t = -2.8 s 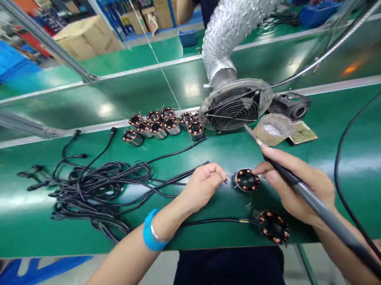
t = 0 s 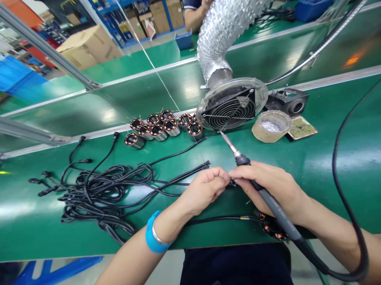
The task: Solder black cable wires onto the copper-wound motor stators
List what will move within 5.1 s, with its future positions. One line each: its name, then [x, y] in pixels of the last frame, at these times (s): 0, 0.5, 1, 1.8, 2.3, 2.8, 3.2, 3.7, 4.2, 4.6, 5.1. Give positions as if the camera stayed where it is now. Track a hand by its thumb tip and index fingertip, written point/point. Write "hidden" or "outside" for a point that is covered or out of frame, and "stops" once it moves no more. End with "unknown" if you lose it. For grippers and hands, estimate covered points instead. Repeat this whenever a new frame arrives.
soldering iron: [267, 196] [266, 185] [322, 192] [317, 210] [327, 206] [320, 190] [273, 205] [275, 208] [270, 194] [277, 176] [293, 185]
copper-wound stator: [238, 181] [241, 178] [247, 178] [247, 178] [247, 178] [247, 178] [241, 173] [240, 174] [241, 177] [240, 175] [242, 174]
thin solder wire: [176, 107] [172, 107] [173, 106] [173, 107] [174, 108] [173, 107] [171, 106] [175, 104] [170, 102] [167, 101] [170, 99]
right hand: [242, 181]/[231, 173] [239, 174]/[236, 164] [286, 185]/[276, 175] [282, 199]/[269, 192] [291, 196]/[280, 187] [287, 185]/[282, 159] [244, 184]/[236, 182] [243, 185]/[238, 181] [242, 186]/[238, 179] [244, 176]/[246, 159] [261, 174]/[255, 158]

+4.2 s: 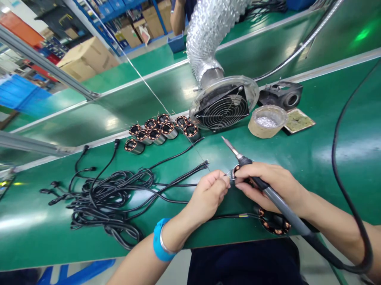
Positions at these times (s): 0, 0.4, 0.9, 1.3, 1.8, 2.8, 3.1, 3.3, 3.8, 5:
soldering iron: [268, 190] [274, 171] [289, 180] [327, 191] [323, 202] [330, 206] [317, 178] [301, 162] [271, 178] [268, 180]
thin solder wire: [164, 107] [160, 106] [164, 104] [165, 103] [167, 105] [168, 105] [165, 105] [165, 97] [163, 93] [162, 92]
left hand: [233, 178]/[224, 187] [231, 175]/[222, 185] [228, 172]/[221, 184] [228, 171]/[221, 184] [229, 171]/[221, 186] [229, 171]/[221, 184] [228, 170]/[221, 183] [229, 172]/[218, 182] [236, 169]/[221, 178] [232, 171]/[230, 177]
right hand: [241, 184]/[235, 177] [242, 174]/[242, 157] [257, 171]/[250, 155] [290, 184]/[281, 177] [286, 193]/[275, 186] [296, 198]/[283, 186] [281, 162]/[280, 146] [277, 147]/[277, 131] [248, 177]/[251, 167] [244, 176]/[241, 169]

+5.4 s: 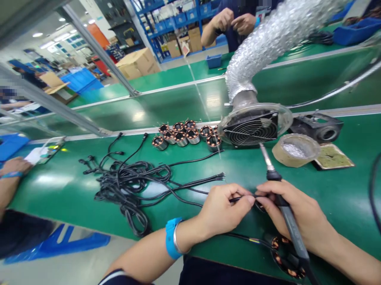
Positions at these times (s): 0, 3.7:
soldering iron: [285, 210] [193, 79]
copper-wound stator: [264, 201] [189, 96]
copper-wound stator: [288, 257] [189, 92]
black power cable: [190, 191] [137, 108]
black power cable: [235, 235] [130, 112]
left hand: [256, 199]/[254, 201] [149, 131]/[155, 122]
right hand: [263, 197]/[260, 190] [195, 85]/[195, 81]

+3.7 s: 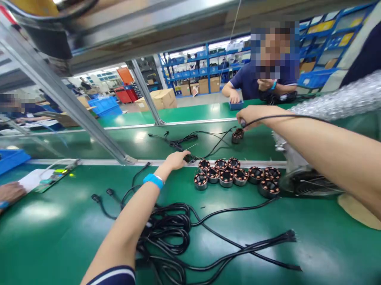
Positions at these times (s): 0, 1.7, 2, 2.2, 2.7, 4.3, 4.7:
soldering iron: [243, 123] hidden outside outside outside outside outside
copper-wound stator: [238, 136] [258, 152] stops
copper-wound stator: [240, 133] [263, 148] stops
copper-wound stator: [201, 181] [248, 222] [350, 268] [350, 273] outside outside outside
copper-wound stator: [204, 167] [254, 203] [343, 240] [337, 241] stops
black power cable: [185, 142] [192, 151] stops
black power cable: [179, 146] [185, 152] stops
thin solder wire: hidden hidden [336, 195] [318, 191] [267, 152] [275, 154] [267, 154]
left hand: [182, 163]/[187, 155] [269, 227]/[255, 211] outside/[345, 252] [322, 241]/[315, 236] outside outside outside

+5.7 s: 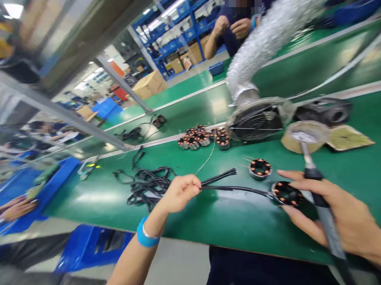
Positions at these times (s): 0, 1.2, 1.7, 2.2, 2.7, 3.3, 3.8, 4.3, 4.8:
soldering iron: [320, 202] [308, 214] [280, 212] [303, 201] [308, 210] [351, 198] [355, 204] [344, 209] [360, 219]
copper-wound stator: [287, 195] [282, 189] [283, 192] [285, 194] [282, 187] stops
black power cable: [205, 188] [194, 194] [192, 194] [193, 192] [195, 189] [199, 190] [200, 190] stops
thin solder wire: [211, 150] [208, 108] [204, 105] [203, 112] [200, 111] [200, 114] [203, 116] stops
left hand: [199, 188]/[196, 193] [266, 192]/[265, 201] [260, 199]/[266, 201] [268, 192]/[256, 201] [264, 188]/[257, 194] [259, 181]/[256, 186] [261, 181]/[258, 186] stops
right hand: [284, 206]/[291, 186] [270, 195]/[283, 189] [253, 199]/[252, 190] [276, 193]/[273, 179] [271, 194]/[274, 189] [322, 195]/[306, 163] [311, 190]/[303, 182] [303, 194]/[294, 186] [315, 202]/[303, 190]

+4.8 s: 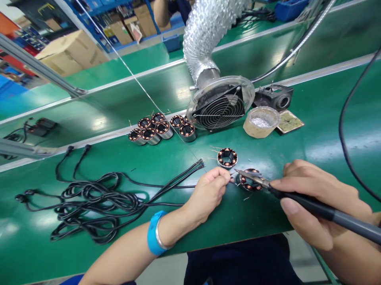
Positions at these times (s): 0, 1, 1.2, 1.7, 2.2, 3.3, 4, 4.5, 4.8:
soldering iron: [324, 211] [268, 195] [273, 193] [275, 199] [279, 191] [347, 210] [335, 234] [352, 240] [351, 237]
copper-wound stator: [251, 180] [243, 184] [248, 184] [253, 185] [258, 181] [260, 183] stops
thin solder wire: [155, 105] [165, 98] [162, 100] [161, 97] [155, 99] [159, 102] stops
left hand: [230, 175]/[227, 181] [235, 177]/[232, 185] [235, 178]/[230, 189] [237, 179]/[229, 190] [239, 181]/[231, 187] [236, 178]/[235, 192] stops
right hand: [282, 195]/[272, 186] [242, 178]/[232, 174] [245, 180]/[237, 174] [247, 182]/[242, 176] [245, 184]/[246, 173] [303, 197]/[290, 188] [298, 213]/[283, 202] [306, 216]/[291, 202] [301, 212]/[288, 197]

